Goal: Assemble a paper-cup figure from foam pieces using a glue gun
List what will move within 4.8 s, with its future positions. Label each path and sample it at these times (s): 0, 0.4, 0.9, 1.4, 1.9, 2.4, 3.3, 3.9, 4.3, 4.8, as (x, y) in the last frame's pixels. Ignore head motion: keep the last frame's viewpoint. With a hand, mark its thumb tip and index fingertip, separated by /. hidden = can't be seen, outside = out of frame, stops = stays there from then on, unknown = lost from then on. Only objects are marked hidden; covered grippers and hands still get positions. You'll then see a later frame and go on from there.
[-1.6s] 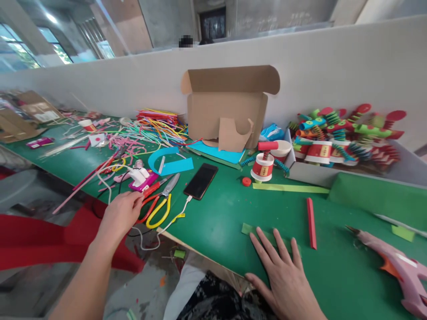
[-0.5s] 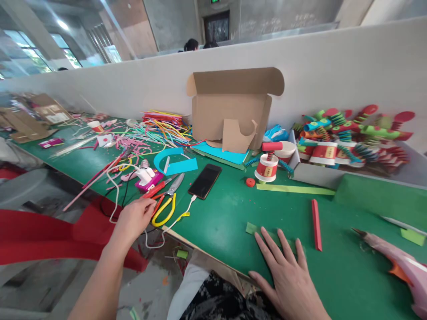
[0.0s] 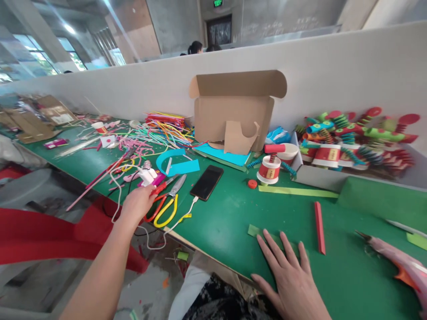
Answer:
red utility knife: (159, 188) (172, 199) (191, 217) (219, 225) (220, 225) (222, 227) (226, 231) (229, 231) (229, 232) (233, 234)

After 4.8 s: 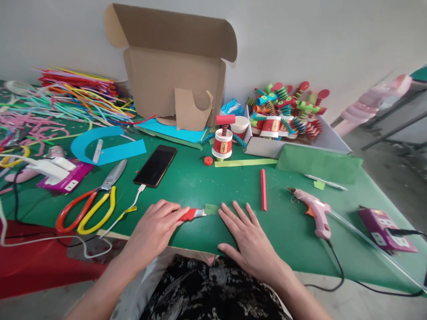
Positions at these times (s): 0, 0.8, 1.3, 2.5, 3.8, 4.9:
red utility knife: (187, 214) (189, 217) (187, 217) (190, 220) (192, 227) (197, 226)
short green paper strip: (226, 212) (226, 214) (224, 223) (222, 222) (221, 223) (228, 227)
left hand: (181, 218)/(191, 210) (183, 221)/(193, 211) (179, 221)/(190, 212) (181, 223)/(194, 215) (183, 230)/(197, 220) (190, 230)/(202, 221)
right hand: (216, 245)/(216, 211) (231, 229)/(221, 211) (242, 228)/(223, 226) (233, 222)/(219, 218) (234, 222)/(219, 220) (243, 224)/(228, 216)

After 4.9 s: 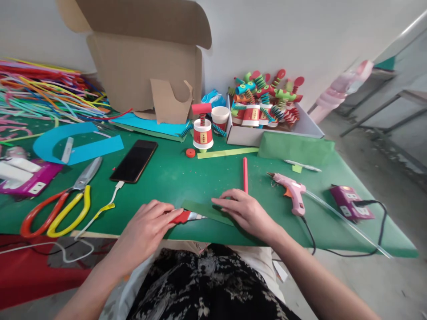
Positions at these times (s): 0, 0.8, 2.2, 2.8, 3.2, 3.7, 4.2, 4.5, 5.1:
red utility knife: (181, 216) (184, 220) (193, 225) (195, 225) (199, 226) (200, 228) (200, 229) (201, 238) (156, 206)
short green paper strip: (208, 212) (208, 216) (214, 217) (217, 221) (218, 221) (220, 222) (220, 223) (215, 223) (210, 192)
left hand: (173, 221)/(185, 211) (175, 222)/(186, 216) (182, 229)/(197, 220) (185, 228)/(198, 220) (189, 231)/(201, 221) (191, 233)/(204, 222) (191, 233)/(204, 223) (191, 240)/(207, 230) (150, 213)/(157, 196)
right hand: (224, 209)/(210, 204) (225, 219)/(215, 214) (229, 216)/(215, 214) (234, 218)/(221, 217) (233, 218)/(220, 216) (234, 218)/(221, 216) (233, 218)/(221, 216) (234, 216)/(222, 215) (227, 175)/(224, 168)

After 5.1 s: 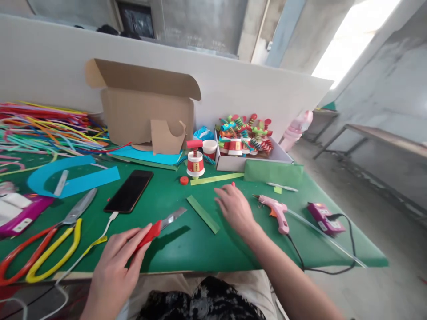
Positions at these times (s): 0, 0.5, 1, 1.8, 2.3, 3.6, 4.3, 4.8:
red utility knife: (151, 234) (145, 218) (137, 226) (137, 226) (137, 226) (137, 226) (140, 225) (142, 237)
red paper strip: (234, 185) (235, 193) (194, 171) (209, 199) (214, 188) (194, 239) (196, 233) (196, 232)
left hand: (145, 241)/(154, 222) (146, 221)/(154, 209) (205, 173)/(203, 181) (208, 193)/(204, 198) (216, 194)/(210, 200) (183, 230)/(176, 243) (129, 233)/(139, 218) (122, 247)/(143, 230)
right hand: (216, 198)/(214, 192) (242, 198)/(240, 202) (205, 182)/(204, 185) (205, 184)/(207, 188) (218, 176)/(220, 179) (223, 217)/(213, 214) (203, 231)/(192, 228) (203, 232)/(192, 228)

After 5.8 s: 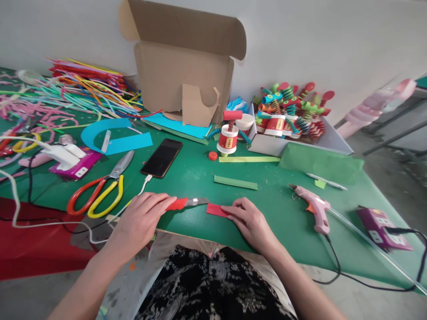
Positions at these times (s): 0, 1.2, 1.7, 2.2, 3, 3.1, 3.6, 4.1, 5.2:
red utility knife: (175, 204) (176, 207) (176, 207) (175, 206) (180, 211) (183, 211) (181, 214) (186, 215) (192, 215)
left hand: (161, 209)/(177, 199) (160, 211)/(175, 201) (158, 212)/(176, 202) (159, 210)/(176, 201) (168, 213)/(182, 205) (166, 214)/(183, 206) (164, 217)/(183, 209) (166, 219)/(188, 210) (174, 219)/(192, 210)
right hand: (231, 213)/(219, 208) (231, 213)/(217, 209) (231, 213)/(218, 209) (231, 213)/(217, 209) (230, 214)/(216, 209) (230, 213)/(216, 209) (229, 213)/(216, 209) (229, 213)/(215, 209) (240, 214)/(225, 212)

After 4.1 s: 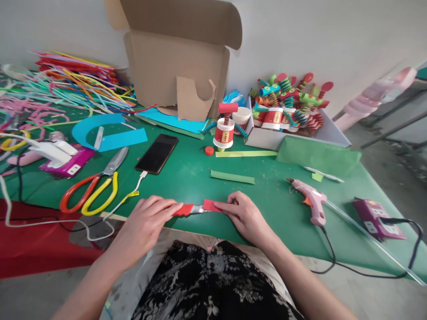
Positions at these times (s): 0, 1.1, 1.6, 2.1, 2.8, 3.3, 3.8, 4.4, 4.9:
red utility knife: (183, 210) (188, 210) (191, 213) (197, 214) (167, 205) (174, 187) (170, 191) (171, 188) (182, 196)
left hand: (163, 215)/(185, 206) (170, 214)/(188, 205) (172, 218)/(191, 208) (175, 220)/(197, 209) (153, 214)/(168, 197) (170, 196)/(177, 180) (204, 201)/(206, 204) (169, 190)/(173, 182) (183, 196)/(189, 188)
right hand: (226, 207)/(212, 204) (238, 208)/(222, 207) (237, 209)/(221, 206) (238, 208)/(222, 206) (238, 208)/(222, 206) (236, 209)/(222, 207) (234, 209)/(222, 203) (232, 215)/(221, 210) (223, 184)/(214, 184)

